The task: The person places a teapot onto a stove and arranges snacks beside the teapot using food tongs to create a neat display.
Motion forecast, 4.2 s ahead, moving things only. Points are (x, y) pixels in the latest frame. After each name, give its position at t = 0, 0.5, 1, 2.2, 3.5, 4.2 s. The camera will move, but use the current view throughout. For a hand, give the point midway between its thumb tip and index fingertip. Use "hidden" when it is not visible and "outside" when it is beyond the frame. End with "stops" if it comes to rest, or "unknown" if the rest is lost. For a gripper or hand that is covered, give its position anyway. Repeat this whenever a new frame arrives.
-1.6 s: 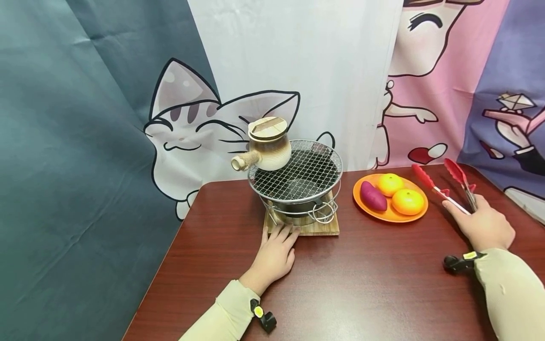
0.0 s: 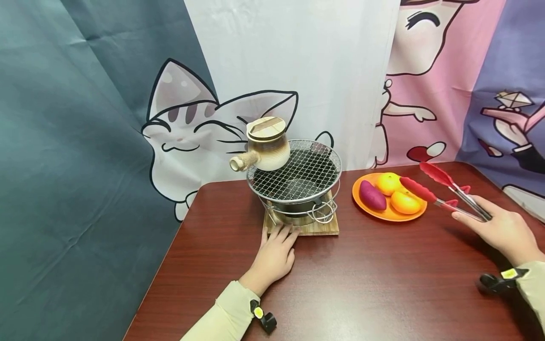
red-tipped metal tongs: (453, 197) (451, 205) (448, 211) (448, 212) (426, 200) (412, 191)
orange mandarin: (406, 202) (406, 202) (406, 202) (408, 199) (390, 181) (378, 171)
right hand: (468, 206) (468, 214) (470, 219) (466, 221) (438, 209) (423, 199)

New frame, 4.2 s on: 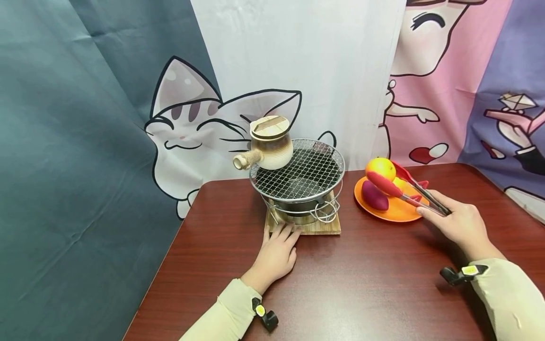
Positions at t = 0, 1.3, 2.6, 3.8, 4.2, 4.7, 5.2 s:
red-tipped metal tongs: (415, 191) (399, 174) (367, 162) (347, 159) stops
orange mandarin: (381, 171) (363, 156) (336, 151) (316, 151) (312, 152) stops
right hand: (426, 200) (410, 180) (382, 167) (359, 160) (356, 159) (354, 159) (359, 158)

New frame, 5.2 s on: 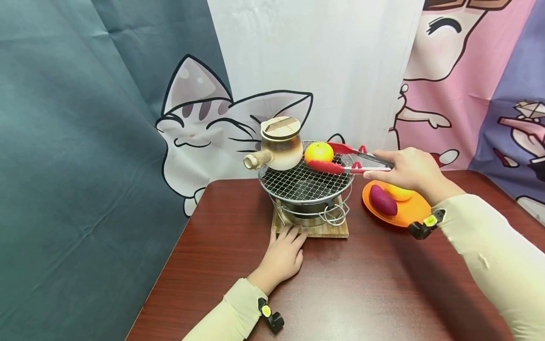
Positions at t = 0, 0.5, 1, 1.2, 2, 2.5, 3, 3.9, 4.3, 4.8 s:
red-tipped metal tongs: (355, 161) (358, 161) (361, 160) (371, 158) (418, 160) (435, 172) (439, 185) (441, 205) stops
right hand: (370, 162) (372, 162) (377, 161) (385, 158) (433, 164) (448, 178) (452, 192) (459, 211) stops

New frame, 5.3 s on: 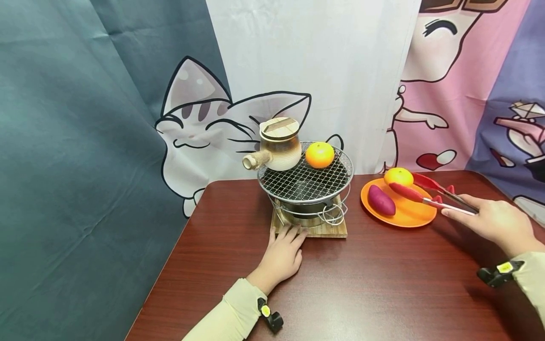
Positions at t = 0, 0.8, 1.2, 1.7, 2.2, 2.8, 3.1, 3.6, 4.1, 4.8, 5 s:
red-tipped metal tongs: (441, 198) (438, 188) (431, 182) (422, 179) (415, 180) (403, 182) (397, 183) (388, 185) (379, 186) (397, 189) (408, 191)
orange mandarin: (399, 179) (392, 167) (383, 162) (372, 158) (363, 159) (350, 163) (344, 166) (336, 171) (329, 172) stops
right hand: (457, 204) (452, 194) (449, 188) (440, 185) (433, 184) (419, 185) (413, 188) (404, 189) (395, 189) (413, 195) (421, 198)

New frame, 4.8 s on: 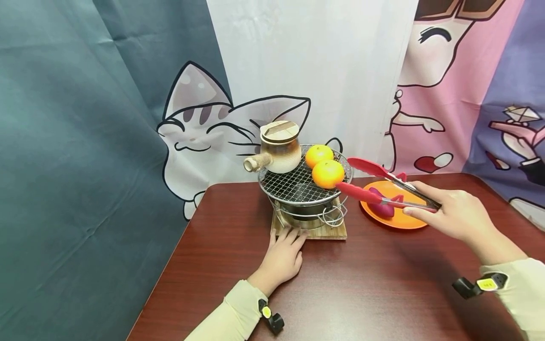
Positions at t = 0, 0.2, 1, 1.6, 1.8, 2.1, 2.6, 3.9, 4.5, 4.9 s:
red-tipped metal tongs: (395, 190) (406, 192) (415, 207) (411, 215) (411, 218) (409, 219) (409, 216) (407, 188) (403, 182) (400, 182)
purple sweet potato: (381, 204) (381, 204) (381, 204) (381, 204) (381, 202) (379, 202) (379, 198) (376, 162) (370, 156) (363, 153)
right hand: (411, 196) (419, 199) (430, 215) (426, 223) (425, 225) (425, 227) (424, 225) (417, 196) (413, 190) (410, 189)

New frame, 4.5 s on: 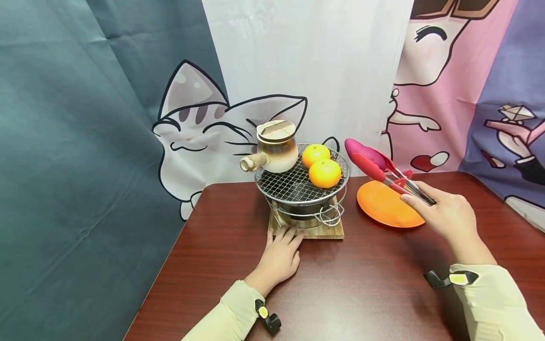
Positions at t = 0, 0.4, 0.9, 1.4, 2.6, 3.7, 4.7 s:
red-tipped metal tongs: (399, 181) (396, 181) (385, 183) (369, 187) (333, 195) (325, 199) (329, 195)
purple sweet potato: (366, 155) (360, 152) (345, 154) (328, 161) (294, 176) (288, 185) (291, 183)
right hand: (410, 189) (406, 187) (397, 189) (382, 195) (348, 204) (339, 207) (342, 202)

